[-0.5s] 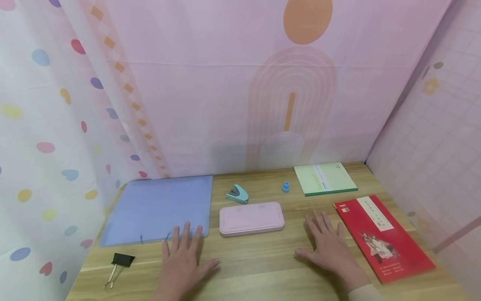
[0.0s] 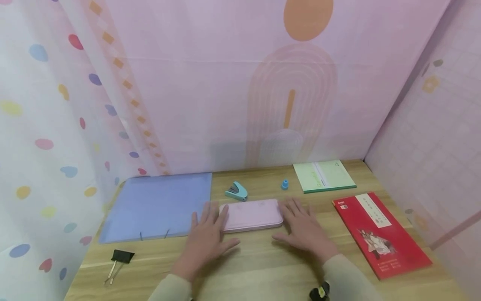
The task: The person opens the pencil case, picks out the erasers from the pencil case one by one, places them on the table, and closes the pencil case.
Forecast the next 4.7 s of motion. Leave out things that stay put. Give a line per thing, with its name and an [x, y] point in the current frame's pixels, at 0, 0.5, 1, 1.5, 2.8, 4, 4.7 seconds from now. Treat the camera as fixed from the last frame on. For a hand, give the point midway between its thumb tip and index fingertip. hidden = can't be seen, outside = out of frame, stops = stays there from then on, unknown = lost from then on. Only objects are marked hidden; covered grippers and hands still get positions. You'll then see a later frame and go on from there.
pink pencil case: [251, 215] [250, 215] [249, 220] [247, 230] [245, 236] stops
left hand: [223, 222] [237, 216] [235, 221] [232, 230] [228, 239] unknown
right hand: [264, 218] [243, 212] [240, 218] unknown

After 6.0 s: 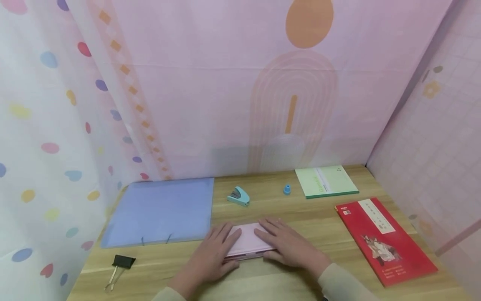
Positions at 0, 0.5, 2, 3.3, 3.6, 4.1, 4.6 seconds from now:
long white eraser: hidden hidden [231, 235] [231, 237] [232, 236] [297, 220] [295, 215]
left hand: [230, 245] [226, 257] [214, 221] [213, 247] stops
right hand: [248, 240] [258, 232] unknown

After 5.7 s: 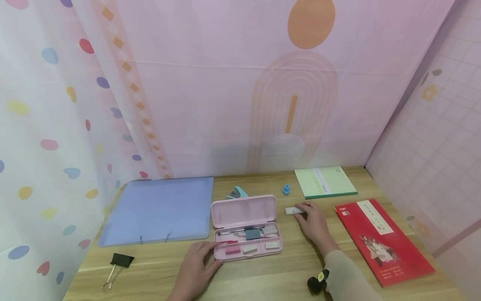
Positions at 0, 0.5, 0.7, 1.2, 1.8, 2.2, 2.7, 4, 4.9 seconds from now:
blue eraser: [253, 234] [253, 234] [253, 234] [252, 234] [292, 224] stops
light grey eraser: [270, 229] [270, 229] [270, 229] [270, 229] [270, 229] [270, 229] [270, 229] [270, 230] [293, 236]
right hand: [283, 208] [256, 227] [244, 231] [245, 231] [281, 221] [278, 222] [278, 222] [252, 229] [278, 235]

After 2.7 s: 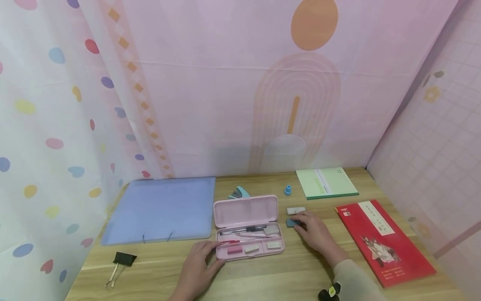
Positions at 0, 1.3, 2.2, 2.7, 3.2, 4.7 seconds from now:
light grey eraser: [271, 229] [272, 230] [295, 236] [295, 233] [295, 234] hidden
right hand: [280, 222] [254, 229] [279, 235] [283, 234] [284, 234] [262, 244]

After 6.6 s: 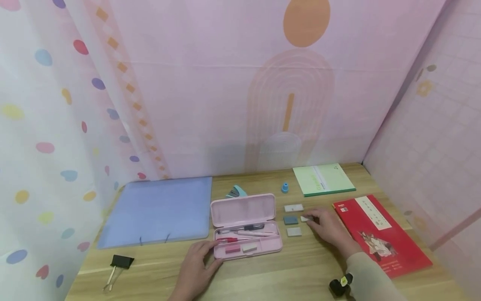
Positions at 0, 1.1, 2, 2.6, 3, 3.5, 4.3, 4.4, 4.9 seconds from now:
white eraser with green edge: [249, 247] [249, 247] [249, 247] [280, 229] [311, 228] stops
right hand: [292, 218] [292, 217] [236, 245] [269, 228] [296, 227] stops

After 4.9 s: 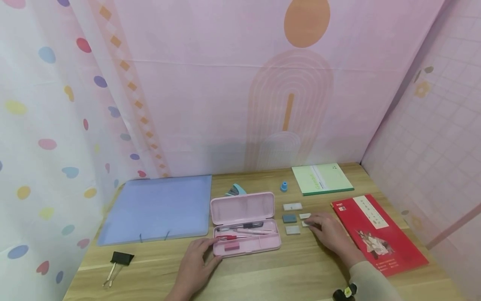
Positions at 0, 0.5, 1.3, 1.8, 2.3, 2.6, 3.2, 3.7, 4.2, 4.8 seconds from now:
pink eraser: [232, 247] [232, 247] [230, 246] [306, 231] [309, 231] stops
left hand: [211, 244] [211, 244] [211, 245] [211, 245] [210, 245] [210, 244] [208, 238] [209, 209] [208, 217] [210, 258]
right hand: [293, 224] [275, 223] [221, 245] [289, 230] [297, 232] [298, 232] [297, 214] [255, 202] [256, 207] [263, 249]

